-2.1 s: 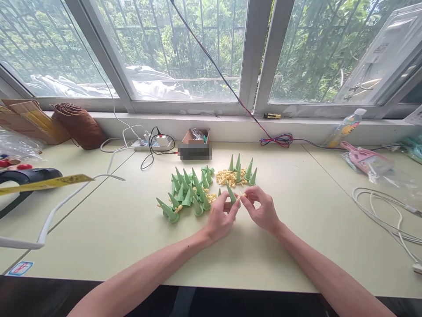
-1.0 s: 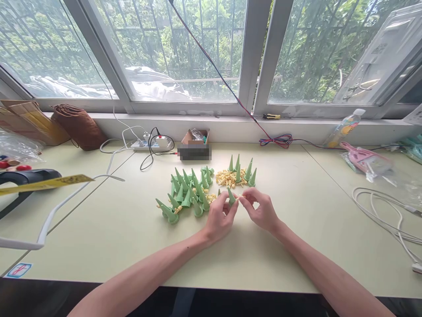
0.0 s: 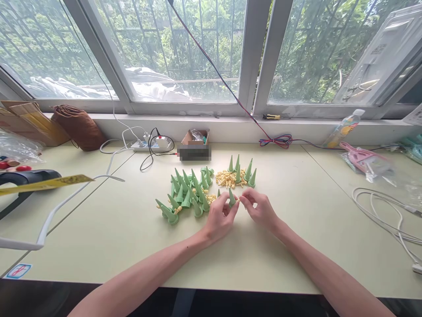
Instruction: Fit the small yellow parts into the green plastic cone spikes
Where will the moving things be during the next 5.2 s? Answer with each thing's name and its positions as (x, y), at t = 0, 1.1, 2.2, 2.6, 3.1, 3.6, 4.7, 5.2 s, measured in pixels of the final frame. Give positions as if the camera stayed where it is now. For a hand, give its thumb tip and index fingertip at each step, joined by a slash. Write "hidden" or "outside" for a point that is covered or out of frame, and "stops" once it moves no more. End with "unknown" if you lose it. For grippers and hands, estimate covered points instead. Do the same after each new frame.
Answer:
left hand: (239, 203)/(238, 202) (240, 202)/(237, 202) (239, 201)/(236, 202) (239, 202)/(237, 202) (237, 202)/(236, 190) (237, 202)/(237, 190) (238, 202)/(237, 192) (239, 202)/(238, 194)

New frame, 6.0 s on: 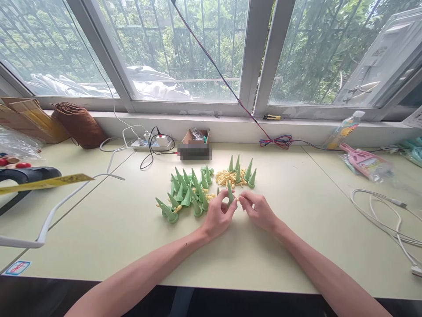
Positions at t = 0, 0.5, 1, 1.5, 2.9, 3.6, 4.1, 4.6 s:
left hand: (237, 202)/(236, 195) (238, 202)/(237, 196) (238, 204)/(237, 196) (239, 204)/(239, 198) (240, 205)/(238, 200) (240, 206)/(238, 200) (242, 209)/(240, 201) (243, 211)/(241, 201)
right hand: (241, 198)/(243, 207) (241, 198)/(244, 208) (241, 197)/(247, 208) (241, 196)/(247, 208) (240, 198)/(250, 209) (240, 199)/(251, 210) (240, 199)/(247, 213) (239, 201)/(248, 216)

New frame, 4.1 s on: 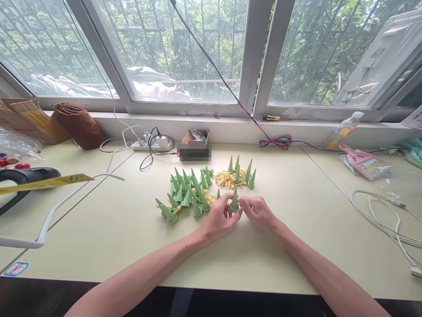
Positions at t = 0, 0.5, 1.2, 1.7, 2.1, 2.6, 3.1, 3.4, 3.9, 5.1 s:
right hand: (240, 199)/(247, 213) (239, 202)/(248, 217) (237, 204)/(240, 217) (237, 203)/(246, 218) (238, 199)/(245, 219) (238, 196)/(242, 219) (237, 199)/(242, 216) (237, 199)/(242, 216) (237, 199)/(243, 216) (245, 190)/(246, 202)

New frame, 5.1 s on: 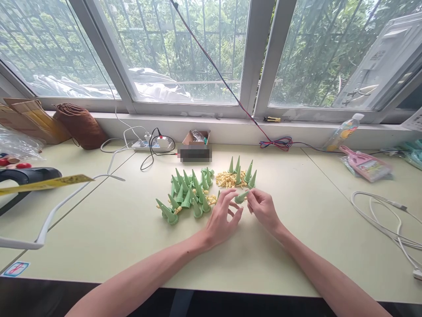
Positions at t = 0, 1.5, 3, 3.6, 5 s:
green plastic cone spike: (242, 197) (239, 205) (237, 206) (228, 199) (231, 202)
left hand: (241, 209)/(241, 196) (238, 203)/(235, 220) (239, 207)/(242, 204) (235, 201)/(235, 204) (240, 206)/(237, 201)
right hand: (246, 191)/(247, 203) (243, 196)/(244, 204) (241, 194)/(245, 209) (240, 199)/(238, 202) (241, 198)/(238, 202)

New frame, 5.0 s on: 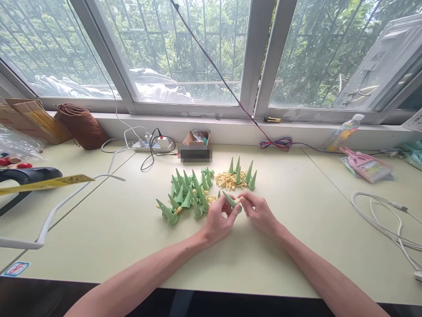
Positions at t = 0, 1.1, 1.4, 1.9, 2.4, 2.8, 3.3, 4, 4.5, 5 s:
left hand: (240, 207)/(237, 201) (239, 208)/(238, 207) (239, 208)/(238, 208) (239, 207)/(238, 206) (238, 207)/(238, 206) (239, 209)/(240, 209) (238, 206)/(237, 202) (235, 200)/(234, 199) stops
right hand: (241, 199)/(238, 203) (241, 199)/(246, 210) (240, 199)/(250, 211) (240, 199)/(243, 209) (241, 199)/(240, 206) (240, 199)/(241, 206) (241, 199)/(238, 205) (238, 206)/(235, 202) (238, 203)/(235, 202) (238, 201)/(234, 196)

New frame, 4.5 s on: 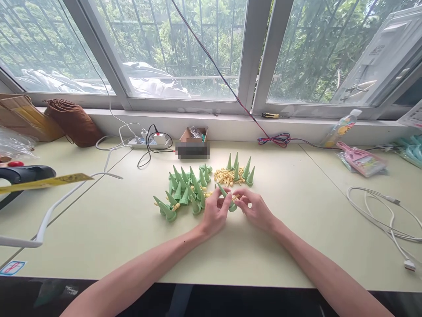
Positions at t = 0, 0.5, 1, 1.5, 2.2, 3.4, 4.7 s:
green plastic cone spike: (226, 196) (228, 194) (229, 192) (230, 190) (235, 192) (231, 195) (229, 194)
left hand: (232, 196)/(231, 195) (233, 196)/(231, 192) (236, 195)/(232, 191) (237, 195)/(233, 190) (239, 196)/(238, 188) (234, 201)/(234, 189) (231, 200)/(233, 188)
right hand: (235, 200)/(233, 198) (236, 197)/(232, 193) (235, 194)/(231, 189) (236, 196)/(230, 188) (239, 194)/(233, 188) (238, 200)/(232, 192) (237, 200)/(233, 197)

